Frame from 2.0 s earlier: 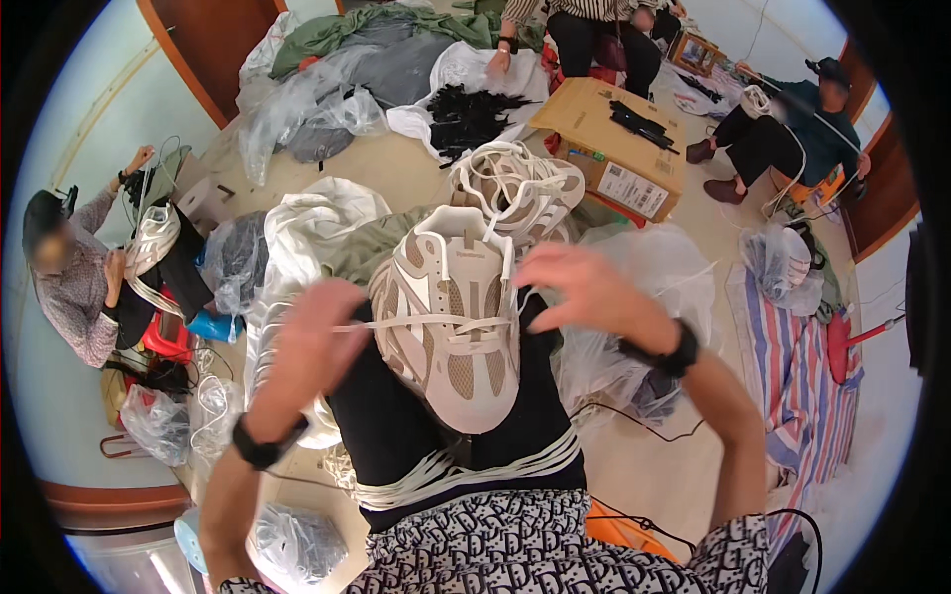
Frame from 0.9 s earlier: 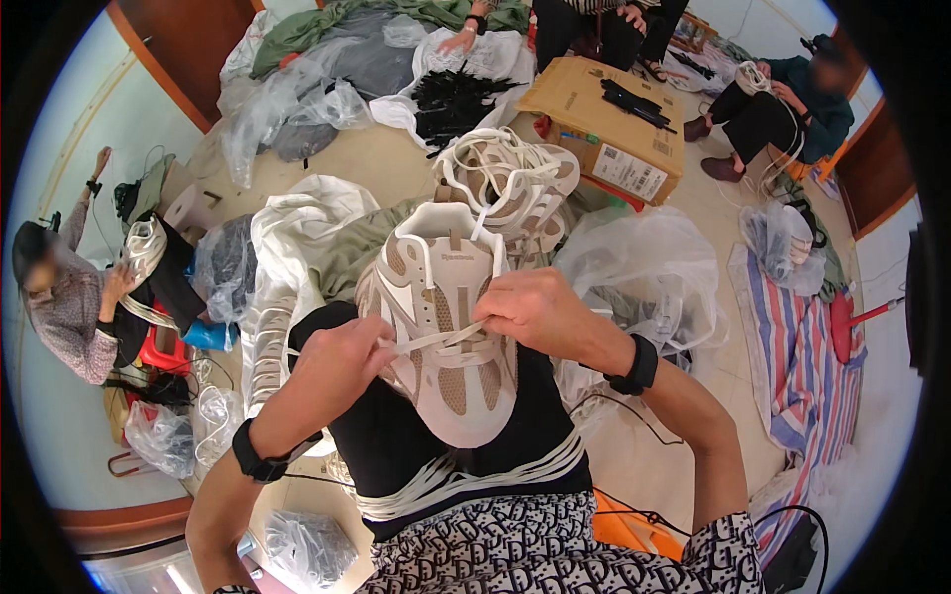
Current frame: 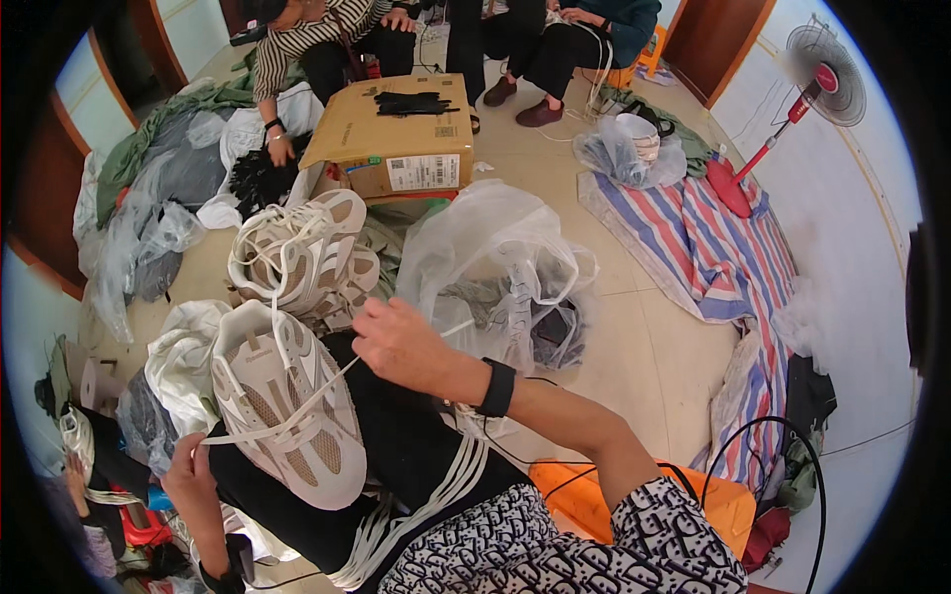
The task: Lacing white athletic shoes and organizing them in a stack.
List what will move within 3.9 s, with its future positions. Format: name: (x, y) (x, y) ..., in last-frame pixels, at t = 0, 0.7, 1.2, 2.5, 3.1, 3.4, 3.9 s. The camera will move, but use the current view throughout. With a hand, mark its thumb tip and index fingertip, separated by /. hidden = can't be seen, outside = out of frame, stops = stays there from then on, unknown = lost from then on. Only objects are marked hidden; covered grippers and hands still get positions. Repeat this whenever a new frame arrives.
beige and white sneaker upper: (288, 405) (305, 401) (320, 389) (334, 378) (348, 371) (351, 373) (345, 386)
flat cream shoelace: (291, 425) (294, 423) (210, 477) (205, 513) (294, 438) (296, 439) (302, 443)
left hand: (196, 446)/(197, 437) (81, 510)/(77, 490) unknown
right hand: (369, 354)/(376, 352) (491, 215)/(476, 195) (681, 48)/(671, 41) (691, 118)/(680, 110) (298, 420)/(295, 418) (299, 422)/(297, 420) (298, 440)/(292, 437)

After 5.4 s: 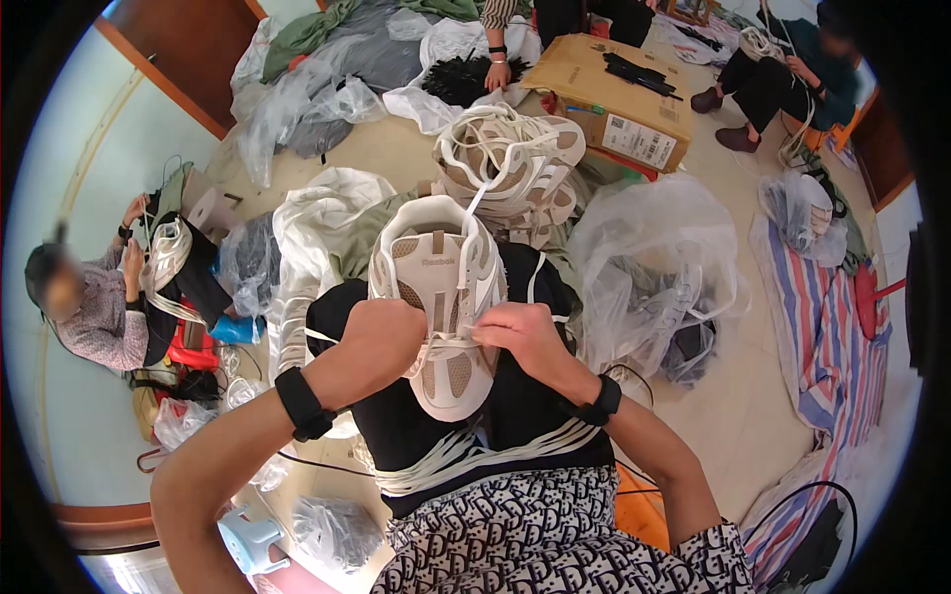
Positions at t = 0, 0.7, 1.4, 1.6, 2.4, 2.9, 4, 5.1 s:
beige and white sneaker upper: (441, 309) (439, 309) (427, 308) (430, 302) (446, 302) (439, 305) (452, 291) (463, 287)
flat cream shoelace: (449, 342) (460, 338) (467, 342) (464, 339) (451, 327) (440, 334) (449, 287) (469, 281)
left hand: (404, 338)/(402, 338) (445, 311)/(440, 309) (463, 319)/(463, 320) (458, 319)/(461, 317) (432, 292)/(438, 286) (428, 299)/(435, 289) (273, 298)/(268, 265) (414, 294)/(422, 288)
right hand: (479, 334)/(479, 333) (479, 334)/(483, 333) (487, 342)/(496, 340) (477, 331)/(487, 324) (452, 351)/(446, 324) (431, 349)/(440, 352) (638, 215)/(627, 187) (524, 256)/(508, 241)

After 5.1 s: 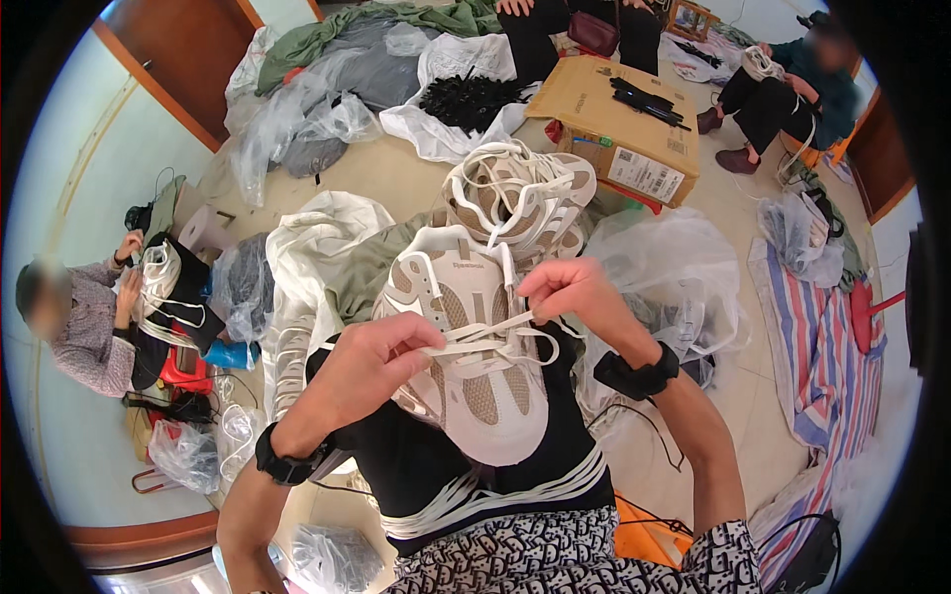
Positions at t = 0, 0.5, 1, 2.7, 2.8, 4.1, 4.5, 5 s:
beige and white sneaker upper: (473, 345) (468, 346) (468, 347) (465, 341) (465, 343) (495, 331) (500, 337) (473, 343)
flat cream shoelace: (478, 339) (477, 345) (471, 342) (468, 338) (467, 339) (507, 326) (525, 322) (481, 336)
left hand: (423, 358)/(432, 352) (419, 347)/(429, 338) (431, 357)/(439, 341) (416, 361)/(410, 335) (414, 360)/(409, 334) (445, 329)/(435, 315) (451, 313)/(441, 290) (428, 342)/(420, 334)
right hand: (537, 313)/(519, 297) (535, 317)/(524, 299) (506, 327)/(499, 312) (521, 365)/(526, 355) (522, 362)/(527, 355) (561, 332)/(540, 291) (588, 320)/(567, 284) (537, 341)/(539, 334)

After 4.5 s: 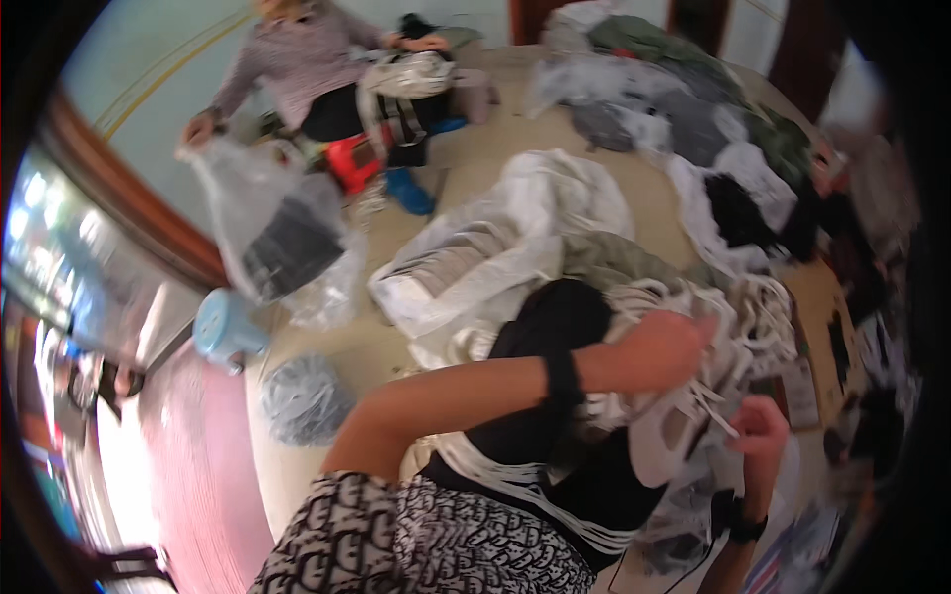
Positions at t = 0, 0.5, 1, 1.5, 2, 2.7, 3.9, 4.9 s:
beige and white sneaker upper: (681, 398) (678, 387) (675, 378) (670, 371) (661, 370) (660, 367) (678, 395) (658, 383)
flat cream shoelace: (704, 404) (685, 388) (684, 377) (676, 363) (669, 363) (676, 365) (681, 395) (663, 388)
left hand: (687, 356)/(696, 337) (665, 360)/(662, 349) (650, 320)/(654, 319) (641, 294)/(642, 302) (630, 284)/(635, 292) (605, 196)/(607, 197) (552, 225)/(574, 220) (449, 181)/(463, 176)
right hand: (736, 438)/(744, 406) (702, 423)/(709, 419) (708, 419)/(709, 415) (699, 399)/(701, 396) (689, 399)/(693, 382) (694, 388)/(693, 363) (712, 415)/(713, 400) (701, 422)/(704, 416)

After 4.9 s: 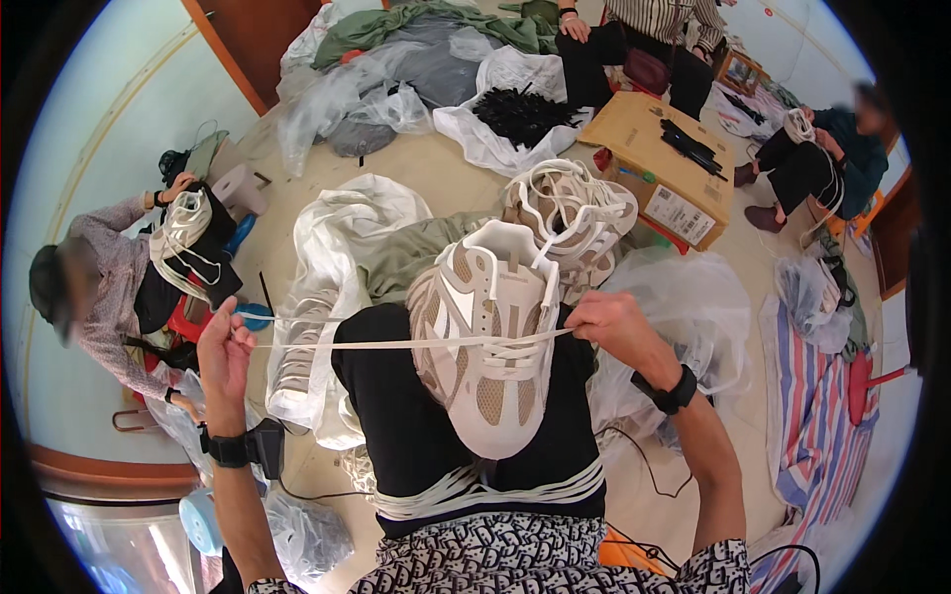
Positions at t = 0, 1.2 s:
left hand: (222, 312)/(233, 296) (146, 212)/(159, 197)
right hand: (578, 336)/(575, 330) (766, 253)/(758, 226)

